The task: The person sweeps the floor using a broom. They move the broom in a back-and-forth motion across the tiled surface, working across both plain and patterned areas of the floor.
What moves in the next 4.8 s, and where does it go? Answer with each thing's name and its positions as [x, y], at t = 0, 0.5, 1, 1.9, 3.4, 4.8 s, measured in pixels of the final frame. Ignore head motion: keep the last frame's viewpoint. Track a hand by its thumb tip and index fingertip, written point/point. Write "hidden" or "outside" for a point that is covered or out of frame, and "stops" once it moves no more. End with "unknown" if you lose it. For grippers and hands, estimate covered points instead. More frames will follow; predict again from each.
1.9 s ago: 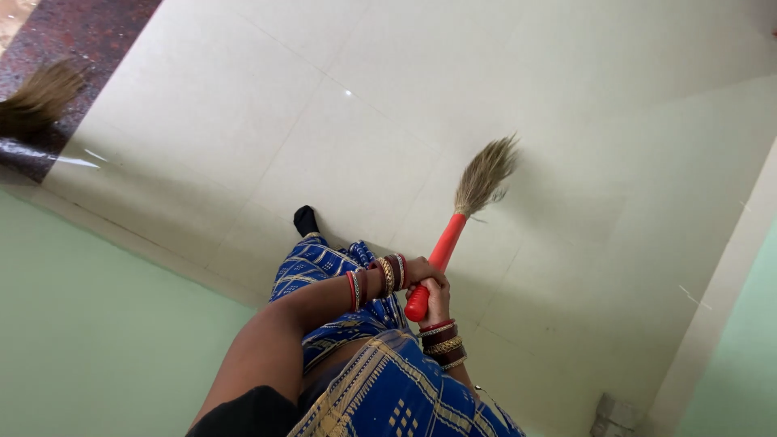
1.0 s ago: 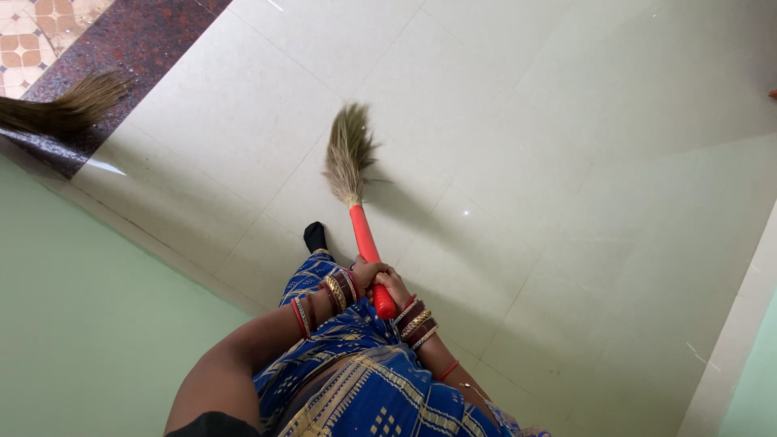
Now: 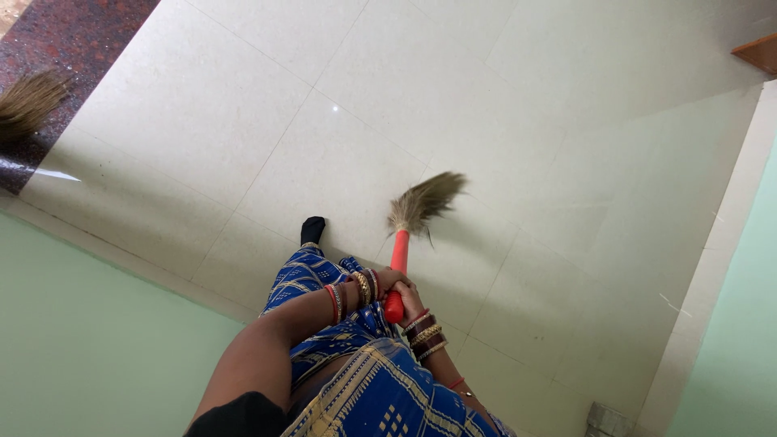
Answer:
grass broom with red handle: [402, 237] [355, 166] [424, 175] [366, 132] [431, 88] [477, 87]
left hand: [411, 282]/[404, 288] [379, 222]/[367, 218] [431, 238]/[413, 225] [395, 183]/[376, 185] [439, 133]/[432, 135] [474, 128]/[465, 129]
right hand: [392, 283]/[386, 277] [366, 237]/[368, 225] [407, 236]/[409, 232] [376, 187]/[372, 186] [422, 140]/[428, 137] [459, 129]/[463, 129]

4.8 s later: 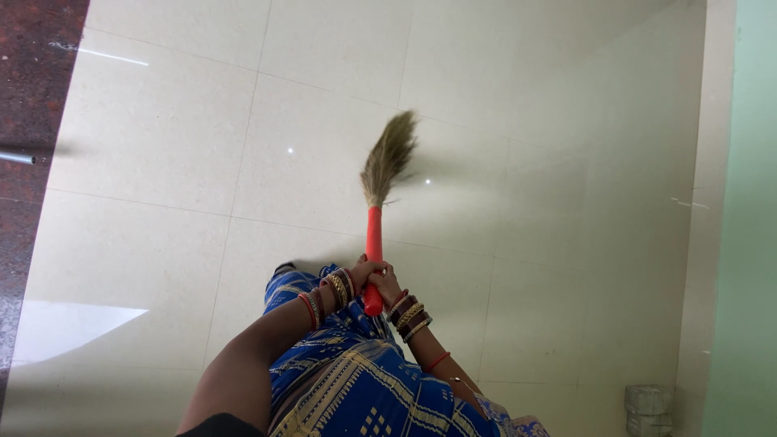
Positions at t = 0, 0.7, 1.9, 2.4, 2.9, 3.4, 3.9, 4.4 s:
grass broom with red handle: [375, 214] [416, 177] [341, 96] [436, 126] [403, 94] [383, 17] [479, 32] [453, 34]
left hand: [385, 263]/[380, 257] [422, 242]/[409, 231] [384, 160]/[358, 153] [429, 171]/[422, 174] [412, 132]/[406, 139] [417, 73]/[395, 75] [472, 73]/[468, 76] [462, 62]/[455, 63]
right hand: [369, 275]/[377, 261] [401, 245]/[407, 235] [376, 175]/[378, 157] [410, 162]/[410, 160] [396, 141]/[397, 139] [402, 84]/[401, 78] [476, 58]/[459, 72] [440, 50]/[430, 65]

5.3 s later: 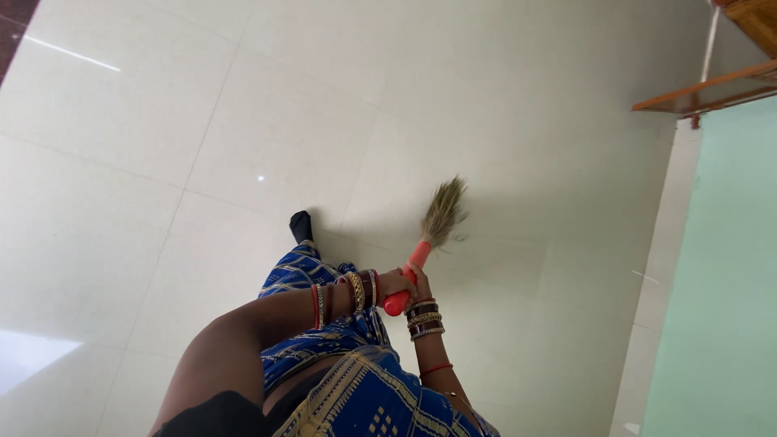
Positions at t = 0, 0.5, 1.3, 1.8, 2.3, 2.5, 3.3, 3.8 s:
grass broom with red handle: [424, 248] [384, 194] [409, 164] [412, 198] [352, 120] [325, 97] [423, 142] [393, 65]
left hand: [414, 293]/[409, 279] [387, 244]/[362, 222] [396, 220]/[395, 203] [408, 226]/[409, 228] [369, 174]/[353, 159] [362, 153]/[332, 142] [399, 175]/[408, 169] [405, 109]/[396, 102]
right hand: [412, 258]/[399, 263] [373, 215]/[368, 224] [391, 186]/[387, 190] [398, 197]/[388, 200] [350, 153]/[350, 158] [339, 136]/[336, 141] [406, 137]/[396, 145] [385, 91]/[382, 102]

